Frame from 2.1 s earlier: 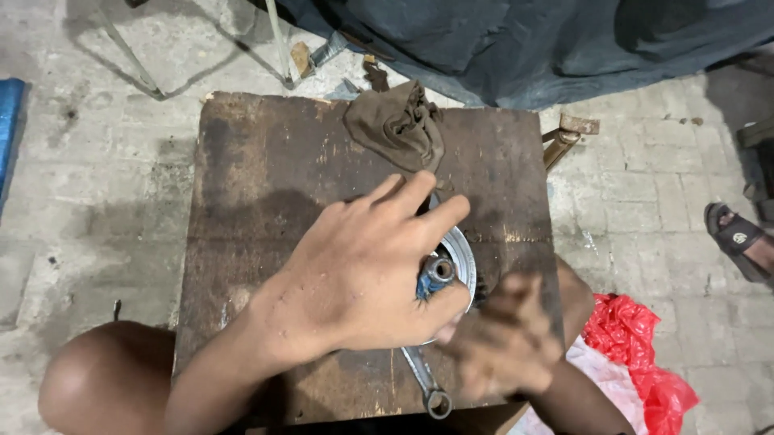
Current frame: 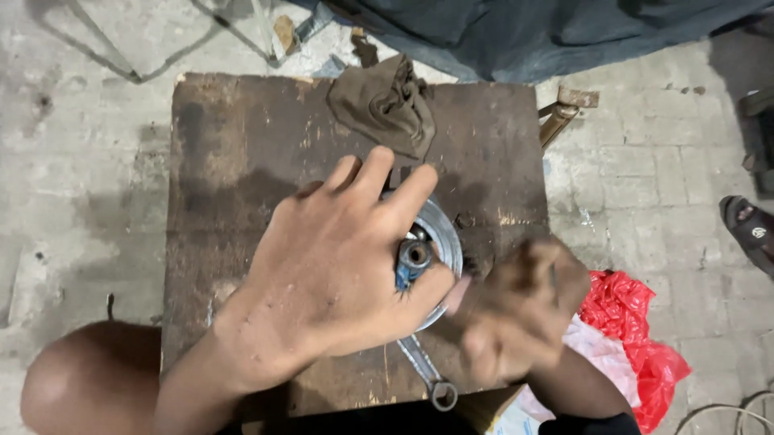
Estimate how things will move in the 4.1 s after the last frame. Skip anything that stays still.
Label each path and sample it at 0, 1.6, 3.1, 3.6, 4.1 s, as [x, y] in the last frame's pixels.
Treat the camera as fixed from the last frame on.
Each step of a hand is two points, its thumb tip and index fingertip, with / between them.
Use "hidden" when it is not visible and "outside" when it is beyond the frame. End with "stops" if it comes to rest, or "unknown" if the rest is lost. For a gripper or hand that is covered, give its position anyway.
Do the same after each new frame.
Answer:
metal crankshaft with connecting rod: [411, 262] [407, 263] [403, 277] [405, 265] [408, 269]
left hand: [431, 266]/[419, 184] [431, 272]/[425, 191] [417, 288]/[420, 217] [425, 277]/[426, 197] [421, 282]/[424, 201]
right hand: [468, 324]/[452, 296] [468, 303]/[449, 286] [525, 285]/[540, 315] [467, 302]/[452, 283] [451, 323]/[450, 310]

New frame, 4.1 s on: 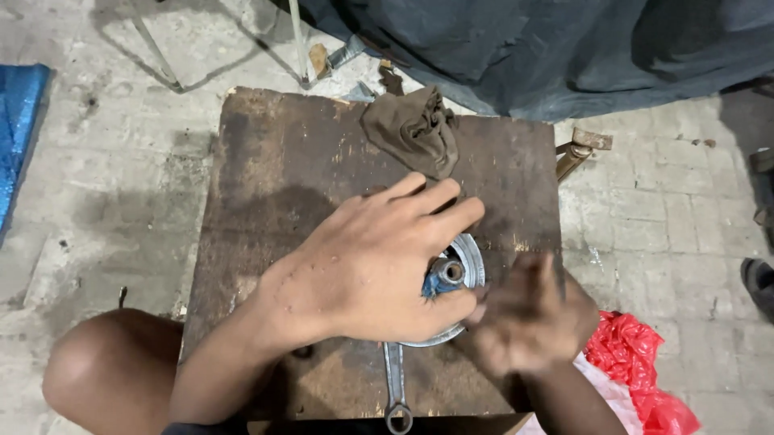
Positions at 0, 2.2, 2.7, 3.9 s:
right hand: [472, 337]/[472, 324] [496, 296]/[489, 285] [483, 330]/[477, 315] [488, 314]/[484, 306]

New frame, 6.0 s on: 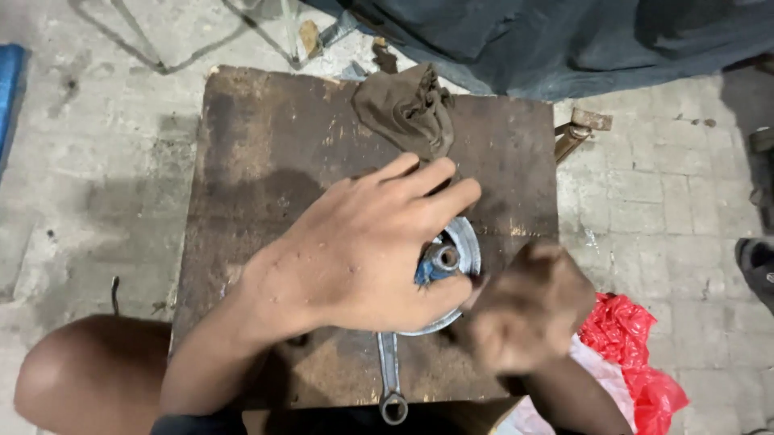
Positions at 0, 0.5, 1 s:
right hand: [476, 308]/[476, 309] [517, 279]/[508, 274] [478, 313]/[479, 312]

